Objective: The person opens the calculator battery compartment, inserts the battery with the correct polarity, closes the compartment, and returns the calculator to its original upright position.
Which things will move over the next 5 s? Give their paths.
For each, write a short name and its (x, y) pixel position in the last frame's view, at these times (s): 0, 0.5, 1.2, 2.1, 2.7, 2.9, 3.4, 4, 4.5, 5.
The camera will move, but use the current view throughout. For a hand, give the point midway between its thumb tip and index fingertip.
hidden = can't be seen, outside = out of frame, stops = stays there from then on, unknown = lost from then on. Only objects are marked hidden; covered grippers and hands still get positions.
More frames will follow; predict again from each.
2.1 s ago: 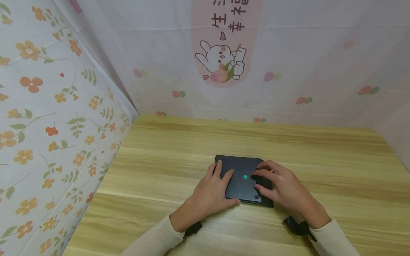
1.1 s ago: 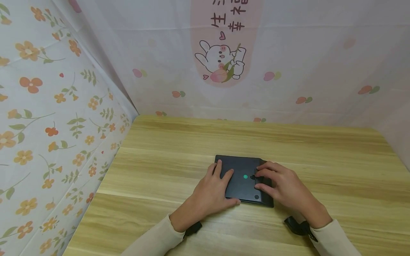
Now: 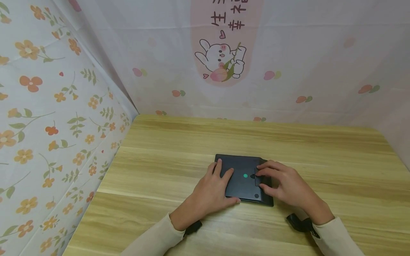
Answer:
right hand: (261, 183) (262, 183) (262, 183) (261, 179) (269, 174) (270, 177) stops

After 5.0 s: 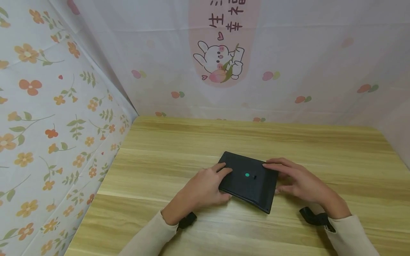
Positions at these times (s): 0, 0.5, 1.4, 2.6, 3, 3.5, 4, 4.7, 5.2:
black and gray desktop calculator: (249, 181) (251, 174) (257, 160) (253, 171) (249, 172) (247, 172) (246, 168) (246, 162) (246, 163)
left hand: (233, 182) (233, 176) (231, 162) (230, 181) (228, 188) (228, 190) (229, 188) (230, 179) (229, 177)
right hand: (272, 179) (278, 177) (293, 164) (282, 156) (278, 158) (273, 159) (271, 161) (268, 163) (266, 164)

